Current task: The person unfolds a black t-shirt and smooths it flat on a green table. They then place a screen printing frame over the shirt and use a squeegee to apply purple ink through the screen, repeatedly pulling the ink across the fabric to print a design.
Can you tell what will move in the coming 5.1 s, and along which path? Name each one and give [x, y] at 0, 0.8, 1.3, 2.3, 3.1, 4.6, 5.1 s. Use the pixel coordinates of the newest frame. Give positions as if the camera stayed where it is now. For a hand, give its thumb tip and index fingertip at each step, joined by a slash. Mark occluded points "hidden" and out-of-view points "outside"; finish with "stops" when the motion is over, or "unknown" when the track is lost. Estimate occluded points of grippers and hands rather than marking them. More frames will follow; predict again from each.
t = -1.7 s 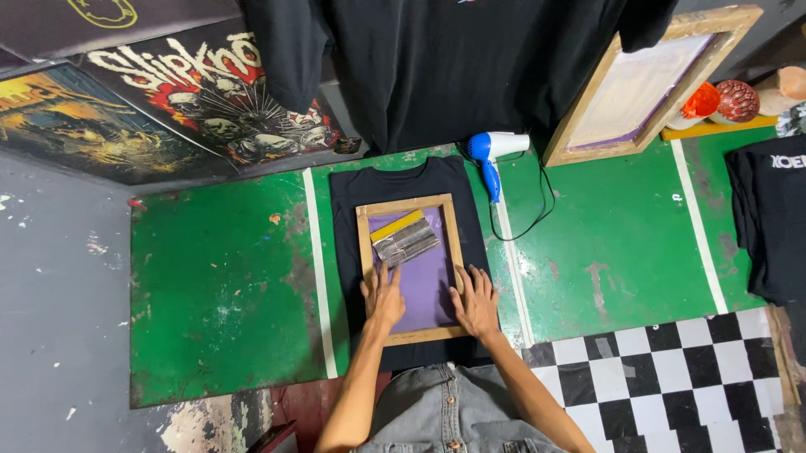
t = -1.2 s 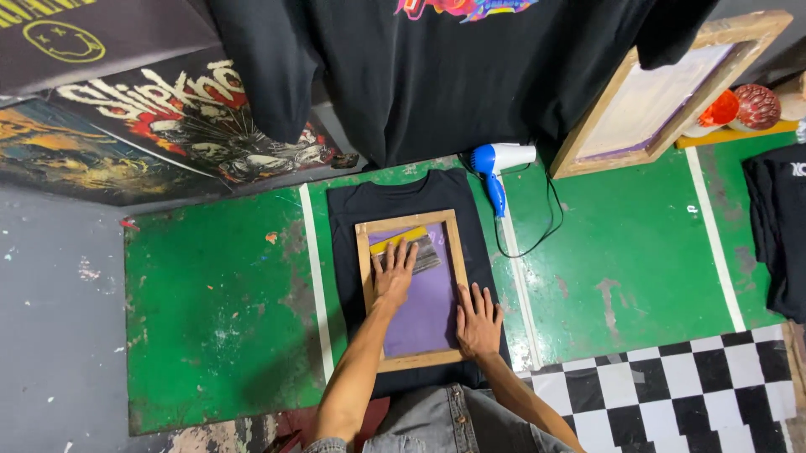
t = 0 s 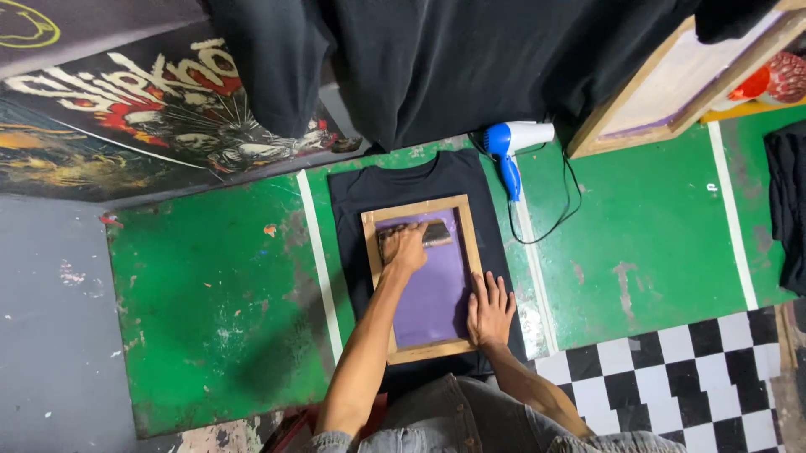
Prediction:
squeegee with yellow blade: [414, 237] [431, 318] [419, 229] [433, 300] [425, 273] [426, 260] [435, 340]
left hand: [419, 252]/[426, 225] [432, 330]/[438, 321] [425, 243]/[430, 215] [433, 313]/[441, 303] [431, 293]/[435, 258] [431, 276]/[434, 244] [442, 353]/[446, 326]

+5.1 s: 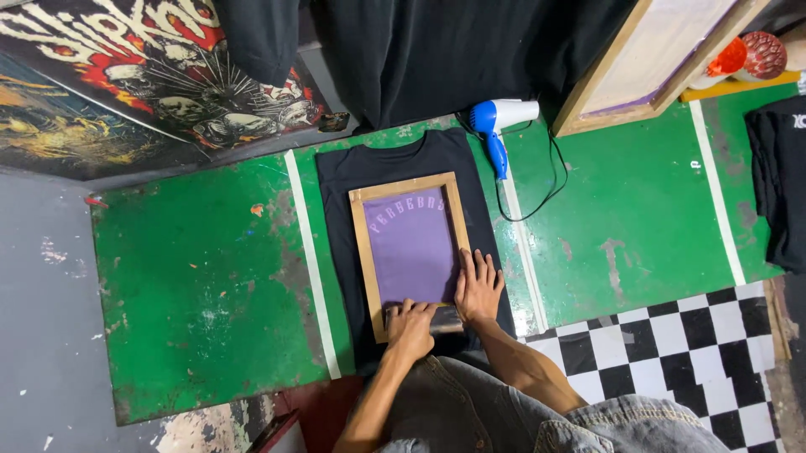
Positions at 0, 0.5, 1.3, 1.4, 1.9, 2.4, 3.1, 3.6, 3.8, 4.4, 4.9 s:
squeegee with yellow blade: [423, 320] [408, 216] [422, 320] [422, 321] [413, 251] [405, 215] [402, 227] stops
left hand: [430, 332]/[434, 306] [413, 227]/[421, 210] [426, 334]/[434, 302] [426, 335]/[433, 306] [415, 261]/[424, 242] [402, 243]/[410, 199] [407, 312]/[401, 291] [401, 338]/[400, 313] [399, 332]/[402, 317] [400, 347]/[406, 327] [398, 346]/[401, 327]
right hand: [461, 272]/[464, 248] [461, 273]/[464, 249] [460, 272]/[462, 248] [460, 272]/[462, 248] [459, 272]/[463, 248] [459, 272]/[462, 248] [455, 273]/[458, 249] [459, 336]/[461, 303] [458, 330]/[457, 306] [455, 333]/[460, 315] [463, 341]/[466, 318]

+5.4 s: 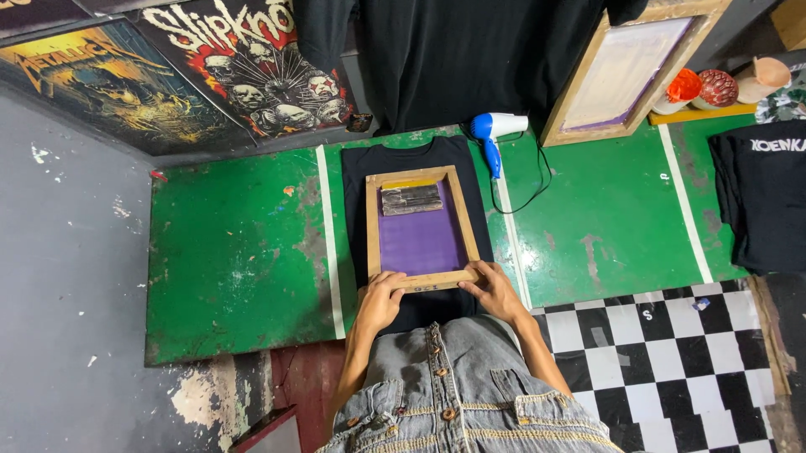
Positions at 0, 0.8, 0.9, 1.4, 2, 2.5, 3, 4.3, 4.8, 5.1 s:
squeegee with yellow blade: [411, 198] [411, 198] [411, 198] [411, 198] [416, 200] [418, 199] [428, 190] [437, 273] [425, 184] [430, 192]
left hand: [402, 290]/[407, 274] [410, 299]/[413, 286] [411, 301]/[414, 289] [411, 305]/[413, 295] [403, 235]/[415, 204] [412, 229]/[422, 196] [426, 207]/[432, 188] [449, 286]/[441, 282] [424, 198]/[430, 184] [430, 208]/[432, 191]
right hand: [462, 284]/[466, 266] [464, 276]/[475, 258] [465, 277]/[476, 257] [470, 261]/[475, 252] [469, 247]/[471, 232] [469, 249]/[470, 240] [470, 246]/[472, 238] stops

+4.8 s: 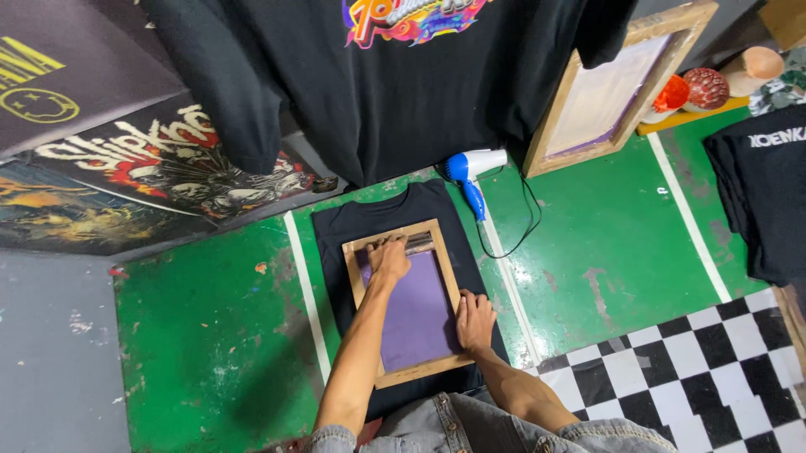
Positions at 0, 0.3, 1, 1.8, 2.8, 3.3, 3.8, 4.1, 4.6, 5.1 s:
squeegee with yellow blade: [401, 248] [407, 256] [430, 361] [407, 276] [429, 350] [424, 342] [398, 255] [400, 276] [421, 365] [422, 361]
left hand: [402, 258]/[407, 239] [410, 268]/[410, 247] [434, 366]/[434, 341] [408, 281]/[412, 264] [429, 354]/[431, 335] [425, 342]/[426, 335] [401, 262]/[402, 243] [408, 284]/[403, 259] [428, 370]/[427, 341] [427, 363]/[429, 345]

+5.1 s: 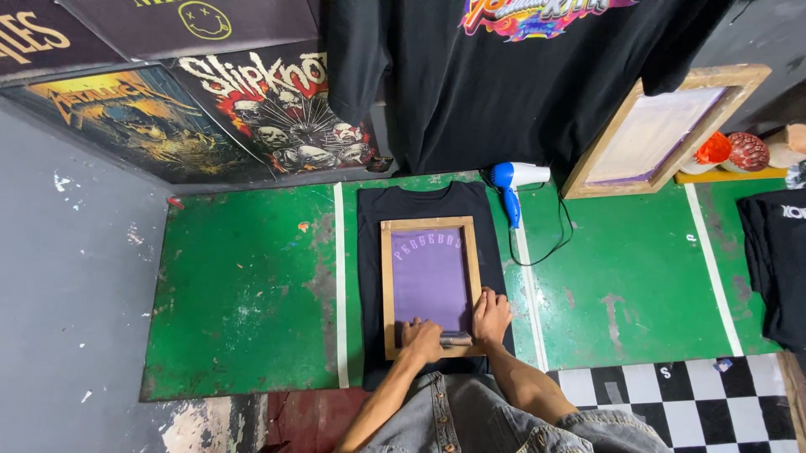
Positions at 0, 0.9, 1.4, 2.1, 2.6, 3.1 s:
squeegee with yellow blade: [437, 337] [438, 249] [440, 294] [438, 337] [428, 261] [434, 250]
left hand: [437, 348]/[440, 334] [438, 258]/[438, 238] [442, 309]/[440, 282] [438, 344]/[441, 336] [428, 271]/[430, 256] [426, 267]/[436, 238]

